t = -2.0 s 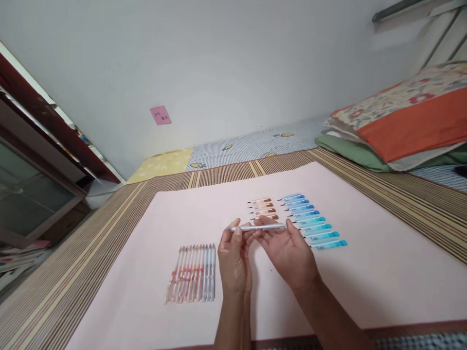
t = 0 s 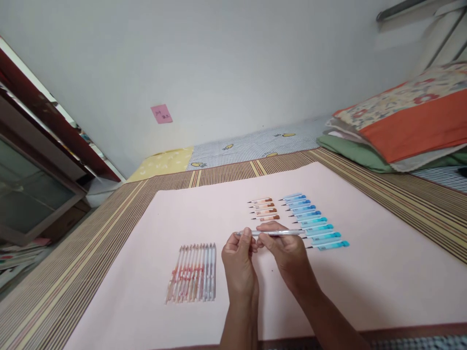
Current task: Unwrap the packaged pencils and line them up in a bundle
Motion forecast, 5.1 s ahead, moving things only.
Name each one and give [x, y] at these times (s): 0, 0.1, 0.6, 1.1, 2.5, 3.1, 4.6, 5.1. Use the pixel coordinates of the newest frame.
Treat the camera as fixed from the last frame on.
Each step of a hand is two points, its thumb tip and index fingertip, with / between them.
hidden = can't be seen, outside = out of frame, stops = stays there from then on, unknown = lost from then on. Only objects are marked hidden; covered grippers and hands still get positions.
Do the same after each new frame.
pale blue-white pen: [269, 233] [269, 233] [271, 231] [269, 231] [259, 229] [253, 232] [269, 231] [250, 234]
left hand: [250, 228]/[251, 239] [249, 228]/[250, 239] [249, 227]/[252, 235] [244, 227]/[248, 239] [243, 227]/[248, 230] [238, 226]/[242, 239] [265, 235]/[259, 230] [240, 230]/[238, 234]
right hand: [260, 233]/[258, 230] [260, 234]/[258, 231] [263, 231]/[259, 228] [264, 230]/[262, 231] [291, 216]/[262, 221] [286, 219]/[259, 224] [269, 225]/[277, 243] [275, 220]/[259, 224]

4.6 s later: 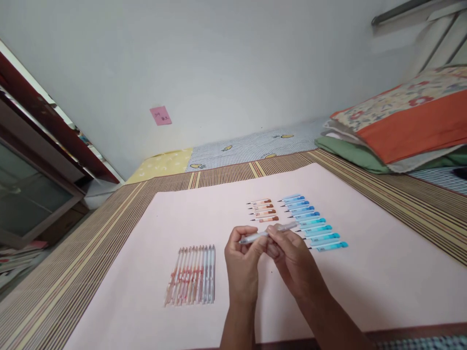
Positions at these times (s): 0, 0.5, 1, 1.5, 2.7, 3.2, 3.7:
pale blue-white pen: [268, 232] [249, 236] [230, 261] [223, 271] [216, 277] stops
left hand: [264, 237]/[258, 232] [239, 232]/[237, 236] [188, 231]/[190, 230] [162, 239]/[163, 238] [165, 238]/[167, 238] [146, 282]/[156, 299] outside
right hand: [269, 226]/[276, 245] [274, 222]/[258, 225] [233, 270]/[236, 272] [229, 279]/[228, 273] [229, 305]/[219, 284] unknown

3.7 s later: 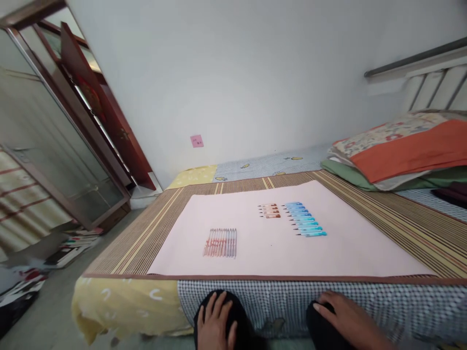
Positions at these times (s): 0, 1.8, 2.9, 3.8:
left hand: [229, 324]/[233, 304] [221, 336]/[224, 313] unknown
right hand: [317, 303]/[318, 306] [381, 326]/[383, 325] [283, 321]/[286, 322] [269, 321]/[272, 328]

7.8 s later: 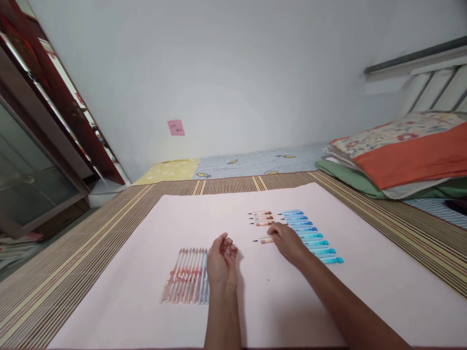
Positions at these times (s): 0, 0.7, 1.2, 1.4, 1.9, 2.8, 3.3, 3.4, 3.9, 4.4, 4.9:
beige front pen barrel: [266, 240] [267, 244] [250, 239] [240, 238] [240, 235] [238, 237] [242, 239] [243, 238] [248, 238] stops
white pen refill with dark tip: [262, 240] [262, 249] [262, 249] [262, 249] [263, 228] [275, 230] [274, 232] [272, 233] [270, 233] [263, 233] [258, 234]
brown and beige rear pen barrel: [273, 239] [275, 260] stops
left hand: [224, 236]/[225, 235] [230, 238]/[232, 237] [241, 236]/[243, 239] [233, 238]/[235, 239] [233, 240]/[233, 234] [231, 237]/[235, 238] [234, 236]/[238, 240] [234, 235]/[239, 239] [239, 233]/[241, 238] [250, 239]/[246, 232] [248, 237]/[246, 234]
right hand: [276, 234]/[270, 237] [278, 244]/[274, 244] [258, 241]/[252, 242] [261, 237]/[256, 238] [266, 229]/[263, 230] [274, 225]/[276, 231] [267, 229]/[271, 235] [267, 229]/[271, 236] [271, 226]/[268, 234] [283, 221]/[270, 222] [275, 224]/[262, 225]

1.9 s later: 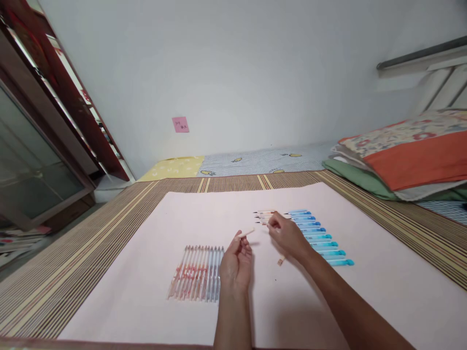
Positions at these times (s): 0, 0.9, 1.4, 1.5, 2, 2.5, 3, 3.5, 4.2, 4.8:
beige front pen barrel: [247, 233] [245, 235] [249, 237] [250, 237] [256, 236] [259, 235] [256, 235] [243, 232] [258, 234] [262, 236]
white pen refill with dark tip: [272, 227] [294, 230] [293, 232] [291, 233] [288, 233] [278, 233] [272, 233] [254, 226] [273, 227] [282, 230]
brown and beige rear pen barrel: [282, 260] [282, 260] [282, 260] [282, 260] [282, 260] [282, 260] [282, 260] [284, 255] [292, 225] [298, 223]
left hand: [240, 238]/[240, 232] [237, 235]/[242, 236] [240, 234]/[245, 238] [241, 233]/[246, 237] [247, 231]/[249, 237] [258, 237]/[253, 231] [256, 236]/[253, 233] [239, 236]/[242, 233] [250, 238]/[251, 236] [252, 237]/[253, 238]
right hand: [273, 228]/[270, 229] [285, 224]/[286, 231] [278, 228]/[281, 235] [277, 228]/[280, 235] [282, 226]/[278, 233] [293, 220]/[279, 221] [285, 223]/[271, 224] [287, 245]/[288, 244] [294, 225]/[293, 222] [297, 222]/[300, 222]

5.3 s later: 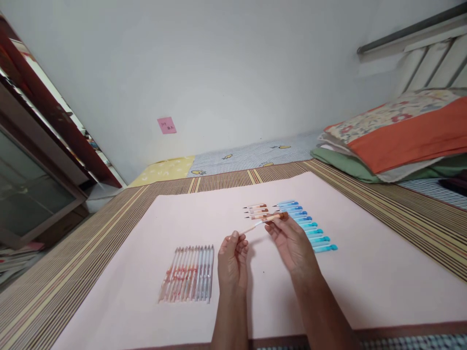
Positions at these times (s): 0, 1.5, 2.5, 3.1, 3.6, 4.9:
brown and beige rear pen barrel: [275, 218] [273, 222] [274, 219] [276, 220] [272, 221] [266, 221]
left hand: [237, 231]/[236, 237] [244, 234]/[243, 235] [247, 235]/[242, 230] [251, 233]/[248, 233] [254, 235]/[253, 238] [248, 234]/[246, 240]
right hand: [274, 217]/[277, 216] [262, 225]/[261, 221] [262, 223]/[257, 220] [262, 217]/[267, 231] [263, 219]/[262, 229] [256, 221]/[256, 233]

